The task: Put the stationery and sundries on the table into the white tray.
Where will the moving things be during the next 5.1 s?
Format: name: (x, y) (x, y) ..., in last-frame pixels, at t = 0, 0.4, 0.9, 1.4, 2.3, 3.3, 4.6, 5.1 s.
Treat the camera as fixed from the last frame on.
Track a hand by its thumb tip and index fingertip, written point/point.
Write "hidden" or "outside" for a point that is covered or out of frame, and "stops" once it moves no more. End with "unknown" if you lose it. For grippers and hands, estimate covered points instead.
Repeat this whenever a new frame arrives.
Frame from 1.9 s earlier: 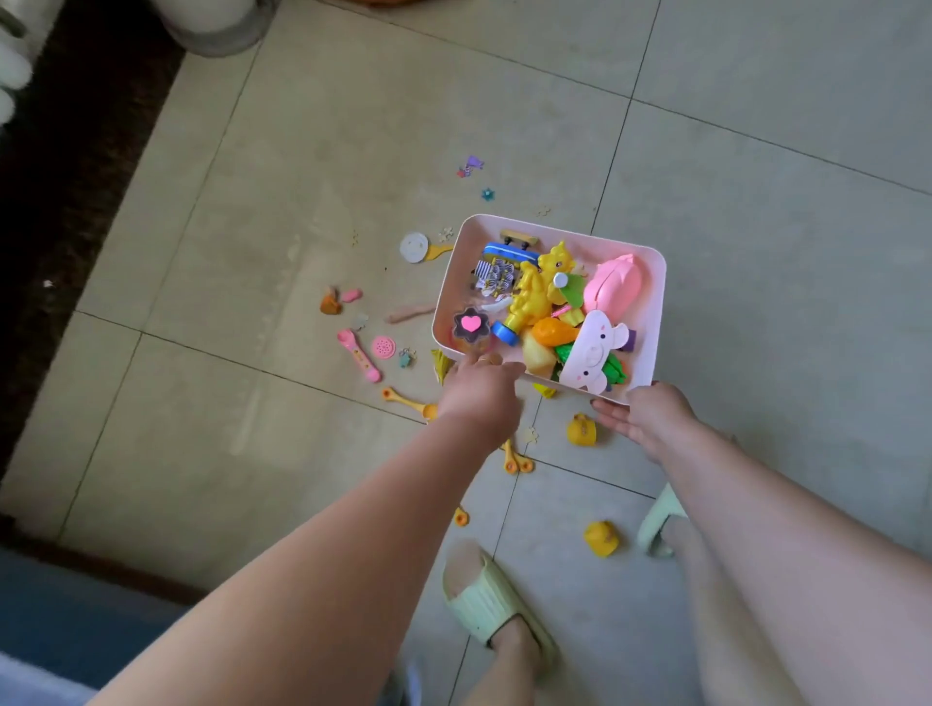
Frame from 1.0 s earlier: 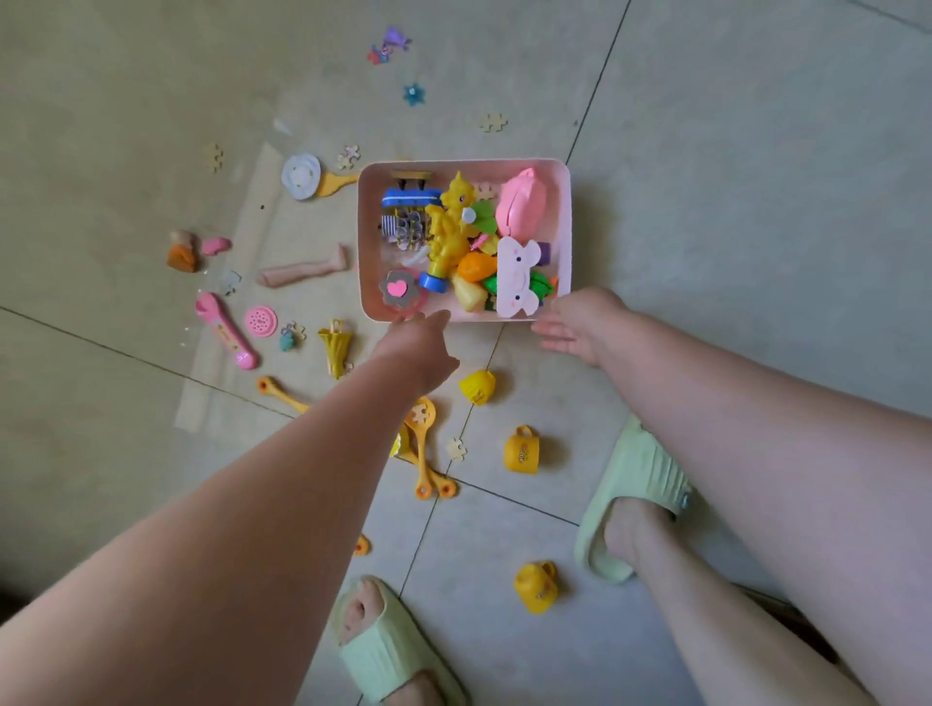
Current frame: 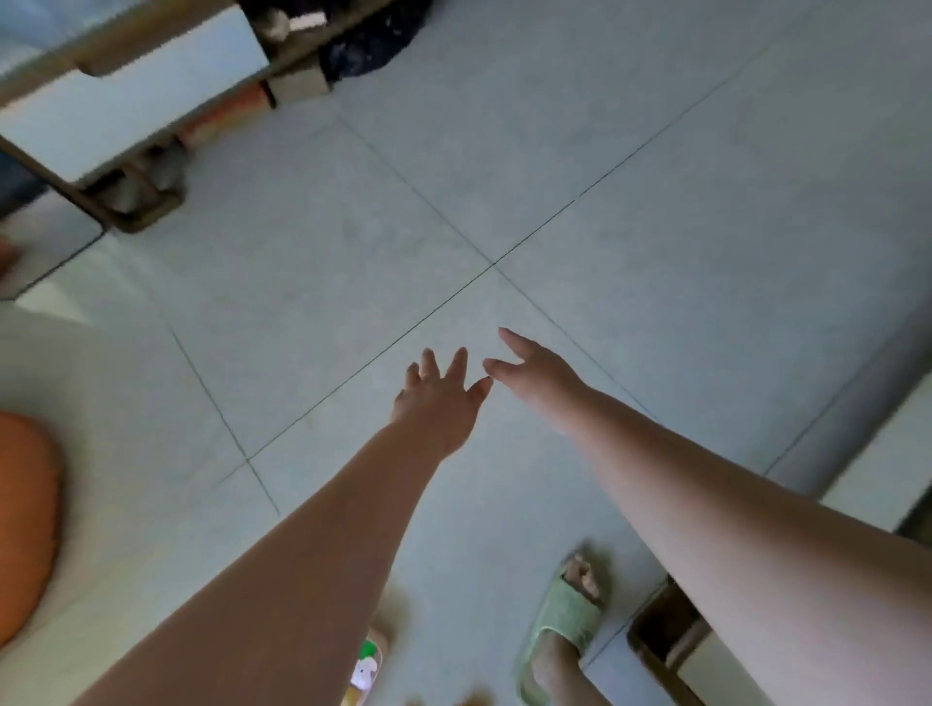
left hand: (483, 374)/(458, 339) (818, 241)/(794, 200) outside outside outside outside outside outside
right hand: (484, 353)/(501, 322) (867, 250)/(874, 226) outside outside outside outside outside outside

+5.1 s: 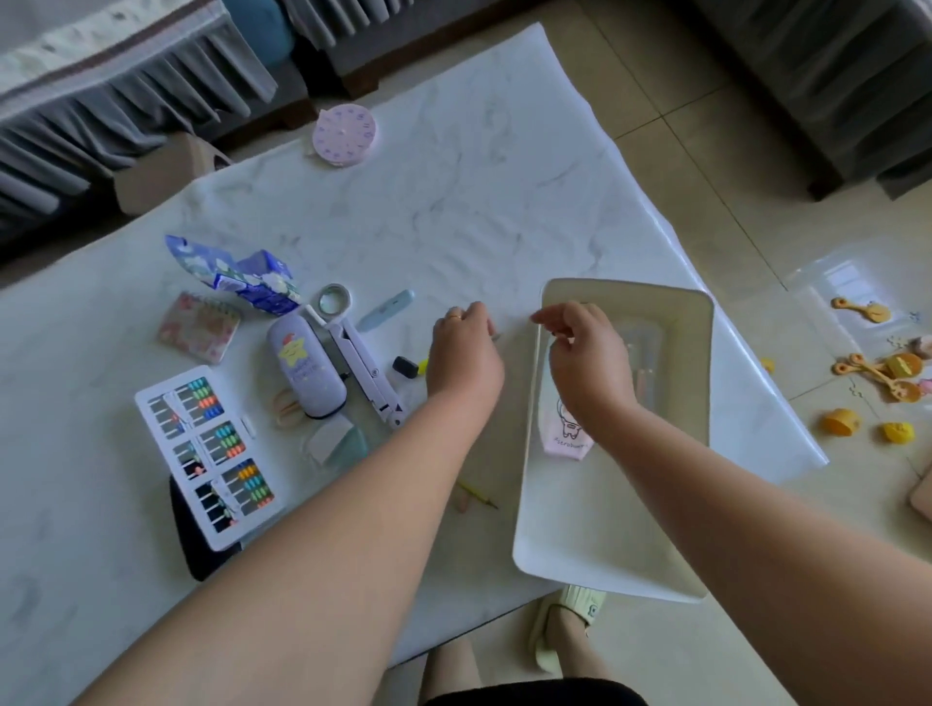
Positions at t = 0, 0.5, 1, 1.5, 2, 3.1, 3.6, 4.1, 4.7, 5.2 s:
yellow highlighter pen: (424, 367) (424, 367) (436, 357) (576, 323) (613, 348) (606, 363) stops
light blue pen-shaped case: (386, 310) (386, 310) (400, 308) (510, 307) (587, 394) stops
small black eraser: (405, 367) (405, 367) (405, 367) (405, 367) (405, 367) (416, 368) (539, 336) (652, 390) stops
white folding stand: (367, 371) (367, 371) (367, 371) (367, 371) (367, 371) (358, 359) (449, 341) (572, 400) (552, 385) (552, 385)
lavender glasses case with star: (306, 364) (306, 364) (306, 364) (306, 364) (306, 364) (306, 364) (306, 364) (306, 364) (306, 364) (302, 344)
yellow pencil: (478, 495) (478, 495) (478, 495) (478, 495) (478, 495) (478, 495) (478, 495) (478, 495) (478, 495) (433, 451)
left hand: (465, 343)/(484, 328) (362, 327)/(369, 314) (367, 316)/(374, 305) (502, 321)/(493, 319) (497, 368)/(495, 363) (371, 372)/(330, 316) (451, 342)/(413, 279) (558, 389)/(530, 321) (347, 391)/(327, 351) (344, 369)/(282, 329)
right hand: (575, 348)/(538, 317) (473, 355)/(456, 320) (456, 370)/(455, 362) (567, 344)/(581, 338) (595, 364)/(603, 331) (411, 365)/(425, 359) (528, 340)/(537, 330) (653, 410)/(652, 379) (455, 402)/(446, 379) (458, 458)/(455, 444)

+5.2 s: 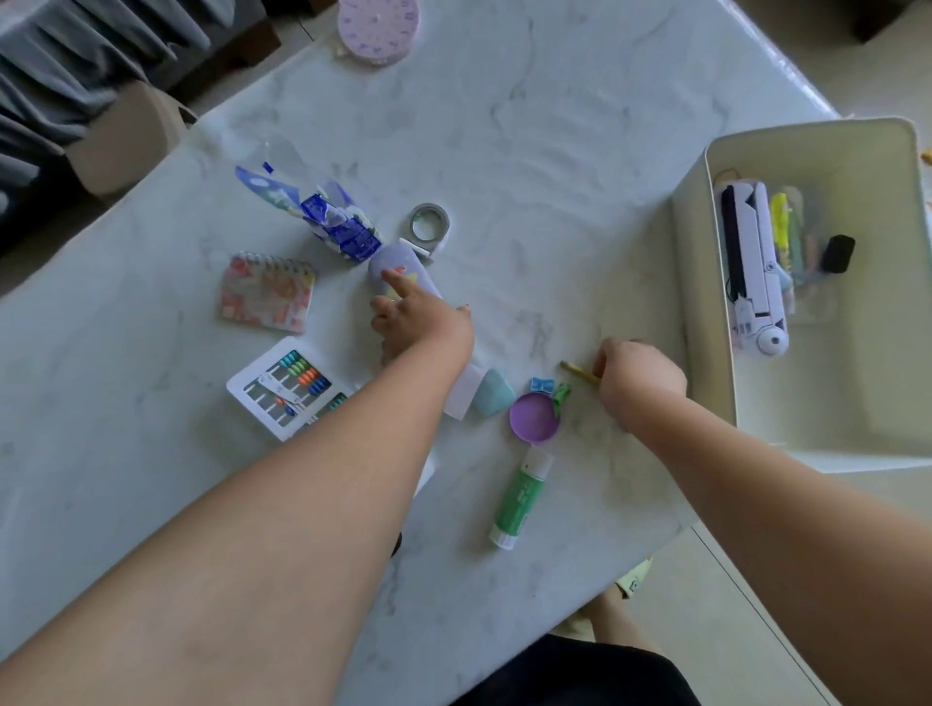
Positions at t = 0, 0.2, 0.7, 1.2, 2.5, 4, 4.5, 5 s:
lavender glasses case with star: (408, 284) (409, 282) (610, 240) (829, 245) (848, 260) stops
yellow pencil: (585, 374) (579, 346) (723, 261) (834, 345) stops
small pink eraser: (625, 422) (625, 422) (625, 422) hidden (602, 426) hidden (744, 363) (744, 363)
small pink scissors: (403, 359) (403, 359) (403, 359) (403, 359) (421, 337) (750, 416) stops
white note pad in clear wrapper: (463, 390) (463, 390) (463, 390) (463, 390) (463, 390) (640, 368) (614, 362) (598, 356)
left hand: (463, 304)/(378, 272) (449, 310)/(366, 270) (651, 288)/(564, 206) (908, 295)/(798, 196) (438, 357)/(408, 330) (609, 372)/(614, 364) (542, 370)/(529, 344) (543, 377)/(533, 364)
right hand: (623, 374)/(606, 362) (612, 358)/(599, 347) (742, 286)/(740, 257) outside (612, 424)/(616, 402) (794, 376)/(766, 349) (647, 372)/(638, 328) (600, 377)/(638, 336)

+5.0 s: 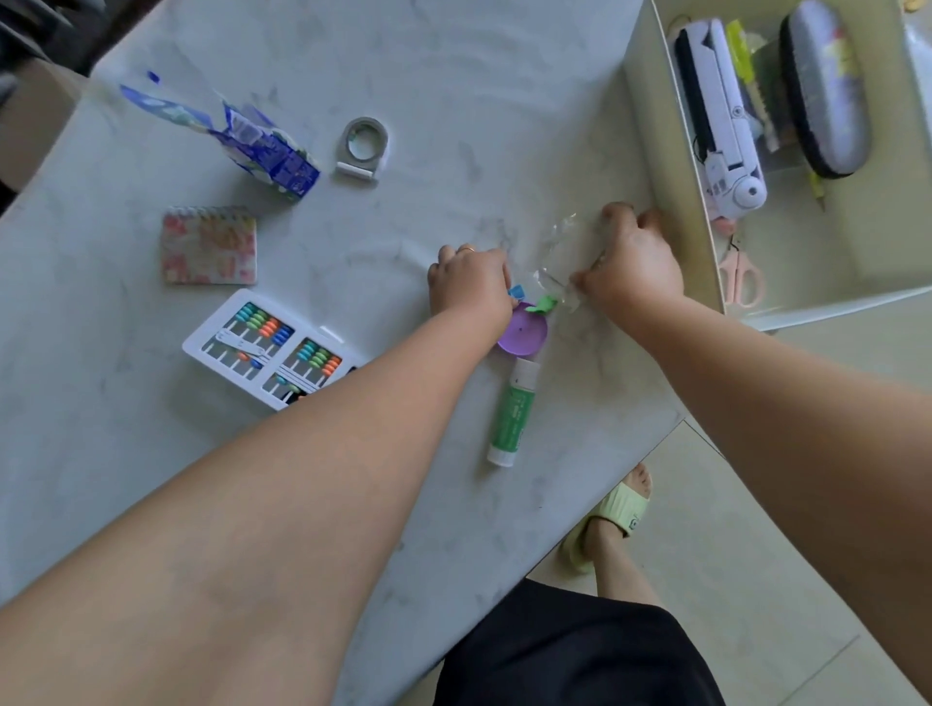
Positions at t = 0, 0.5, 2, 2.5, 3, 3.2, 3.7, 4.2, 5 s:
white note pad in clear wrapper: (571, 255) (570, 238) hidden (784, 241) stops
small blue clip: (515, 293) (503, 261) hidden (771, 300) stops
small green clip: (542, 304) (542, 304) (542, 304) (542, 304) (546, 296) (557, 294) (741, 235) (756, 251) (778, 273)
small teal plastic box: (464, 311) (464, 311) (464, 311) (464, 311) (461, 305) (457, 296) (668, 232) (706, 241) (758, 253)
green and white glue stick: (513, 413) (513, 413) (513, 413) (513, 413) (513, 413) (513, 413) (513, 413) (513, 413) (478, 364)
left hand: (517, 286)/(504, 274) (475, 275)/(492, 271) (512, 254)/(517, 232) (448, 322)/(443, 266) (466, 312)/(457, 284) (460, 306)/(447, 278) (679, 245)/(661, 196) (625, 310)/(602, 246) (489, 377)/(453, 360)
right hand: (576, 275)/(609, 224) (577, 243)/(604, 246) (771, 241)/(746, 202) (587, 297)/(554, 261) (549, 306)/(536, 289) (554, 302)/(548, 285) (737, 243)/(737, 228) (810, 276)/(787, 241) (538, 324)/(536, 294)

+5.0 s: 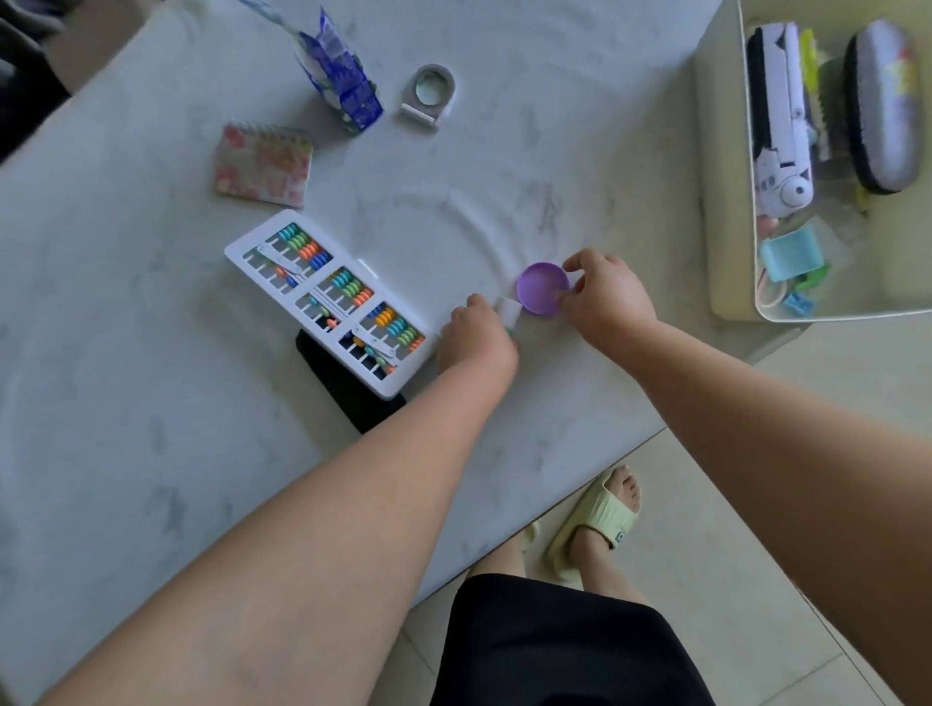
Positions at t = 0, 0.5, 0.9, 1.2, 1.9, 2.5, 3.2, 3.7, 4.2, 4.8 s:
round purple lid: (542, 288) (548, 297) (655, 255) (839, 224) (834, 236) (829, 245) stops
green and white glue stick: (502, 317) (481, 320) (587, 278) (767, 240) (782, 261) stops
small tape roll: (433, 87) (433, 87) (433, 87) (433, 87) (433, 87) (433, 87) (451, 101) (497, 177) (523, 174) (866, 145)
short white stick: (418, 115) (418, 115) (418, 115) (418, 115) (418, 115) (418, 115) (423, 123) (418, 138) (458, 186) (786, 167)
left hand: (509, 334)/(477, 313) (491, 308)/(460, 298) (615, 256)/(575, 261) (826, 212)/(758, 218) (693, 251)/(674, 243) (408, 221)/(400, 194) (393, 137)/(399, 102) (386, 129)/(397, 112) (446, 189)/(434, 187) (804, 168)/(775, 167)
right hand: (567, 288)/(569, 262) (585, 294)/(580, 282) (707, 253)/(694, 232) (916, 228)/(897, 204) (844, 234)/(832, 212) (540, 196)/(523, 166) (467, 133)/(462, 110) (486, 189)/(500, 189) (521, 175)/(532, 187) (860, 147)/(869, 159)

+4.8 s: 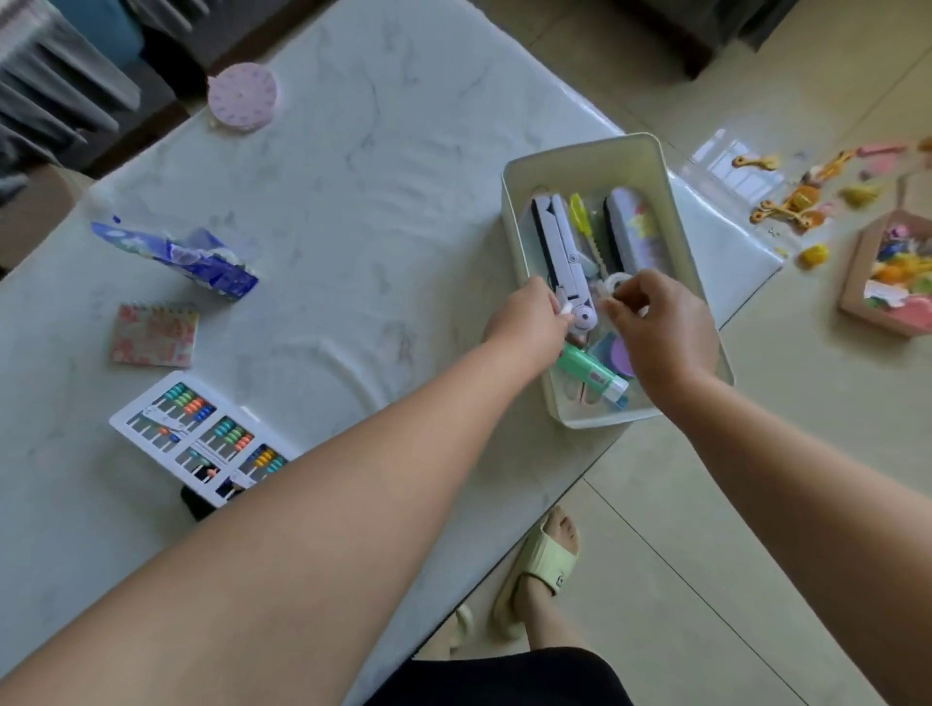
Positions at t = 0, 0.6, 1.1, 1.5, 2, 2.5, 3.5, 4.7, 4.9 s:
small tape roll: (617, 287) (634, 316) stops
blue plastic tissue wrapper: (189, 259) (189, 259) (189, 259) (207, 244) (329, 252) (494, 277) (607, 367) (605, 384) (598, 382)
left hand: (573, 310)/(553, 310) (397, 314)/(378, 319) (183, 309)/(152, 293) (205, 261)/(203, 259) (313, 252)/(308, 259) (484, 229)/(482, 247) (586, 322)/(584, 351) (590, 378)/(584, 350) (584, 381)/(577, 357)
right hand: (606, 294)/(619, 299) (491, 268)/(489, 265) (261, 287)/(267, 247) (231, 240)/(225, 256) (338, 212)/(343, 208) (499, 321)/(493, 229) (590, 354)/(592, 369) (587, 381)/(616, 361) (595, 380)/(626, 357)

